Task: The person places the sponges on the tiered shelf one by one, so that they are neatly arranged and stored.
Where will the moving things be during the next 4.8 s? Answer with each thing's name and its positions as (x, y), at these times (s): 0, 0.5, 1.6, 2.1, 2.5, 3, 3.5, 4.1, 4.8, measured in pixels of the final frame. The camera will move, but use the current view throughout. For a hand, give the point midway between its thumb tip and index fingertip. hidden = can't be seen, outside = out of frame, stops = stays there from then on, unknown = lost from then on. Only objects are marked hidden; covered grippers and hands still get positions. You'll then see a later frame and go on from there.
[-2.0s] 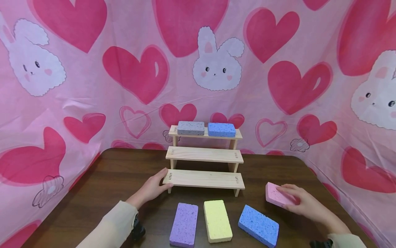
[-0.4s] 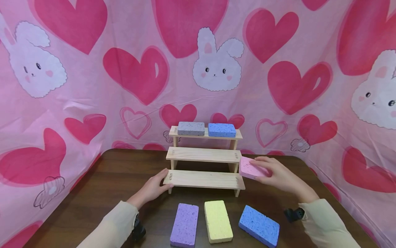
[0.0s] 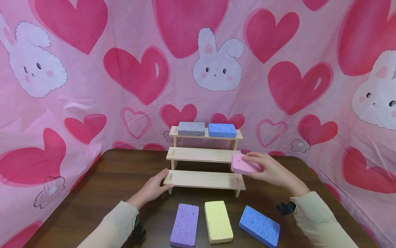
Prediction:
pink sponge: (246, 165) (235, 158) (209, 150) (200, 150) (194, 151) (191, 151) stops
right hand: (246, 168) (234, 161) (209, 153) (199, 153) (192, 154) (187, 153) stops

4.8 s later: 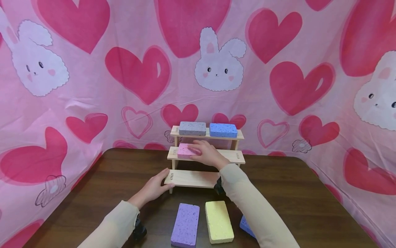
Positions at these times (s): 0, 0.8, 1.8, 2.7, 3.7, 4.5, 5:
blue sponge: (247, 227) (247, 227) (247, 227) (247, 227) (247, 227) (264, 229) (264, 228)
right hand: (187, 152) (197, 151) (223, 165) (245, 188) (255, 225) (257, 233) (257, 232)

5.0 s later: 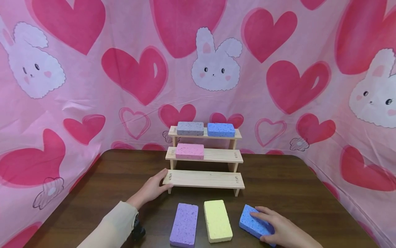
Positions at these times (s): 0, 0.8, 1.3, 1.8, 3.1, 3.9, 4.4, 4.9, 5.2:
blue sponge: (258, 225) (258, 215) (256, 204) (252, 193) (240, 165) (227, 154) (221, 154) stops
right hand: (255, 230) (255, 219) (254, 208) (251, 198) (240, 168) (227, 157) (220, 157) stops

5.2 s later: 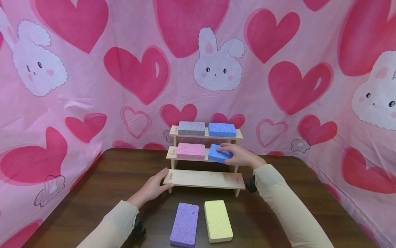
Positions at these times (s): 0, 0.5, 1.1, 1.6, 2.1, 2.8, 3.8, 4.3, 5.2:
right hand: (220, 157) (220, 157) (221, 157) (221, 157) (221, 156) (222, 179) (218, 222) (213, 233) (211, 239)

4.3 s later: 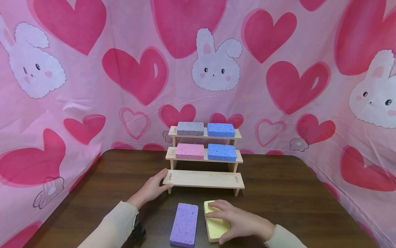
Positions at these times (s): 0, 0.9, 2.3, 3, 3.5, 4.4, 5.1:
yellow sponge: (218, 220) (217, 219) (220, 214) (221, 203) (219, 187) (200, 179) (189, 180)
right hand: (212, 233) (210, 238) (219, 225) (221, 213) (219, 197) (199, 189) (188, 188)

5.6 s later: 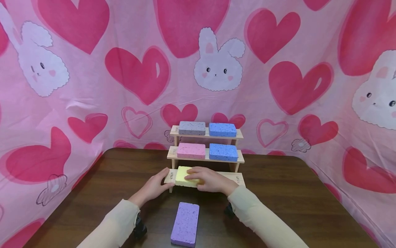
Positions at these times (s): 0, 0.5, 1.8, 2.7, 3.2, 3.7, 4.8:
right hand: (190, 184) (189, 183) (190, 179) (191, 205) (187, 225) (184, 231) (183, 232)

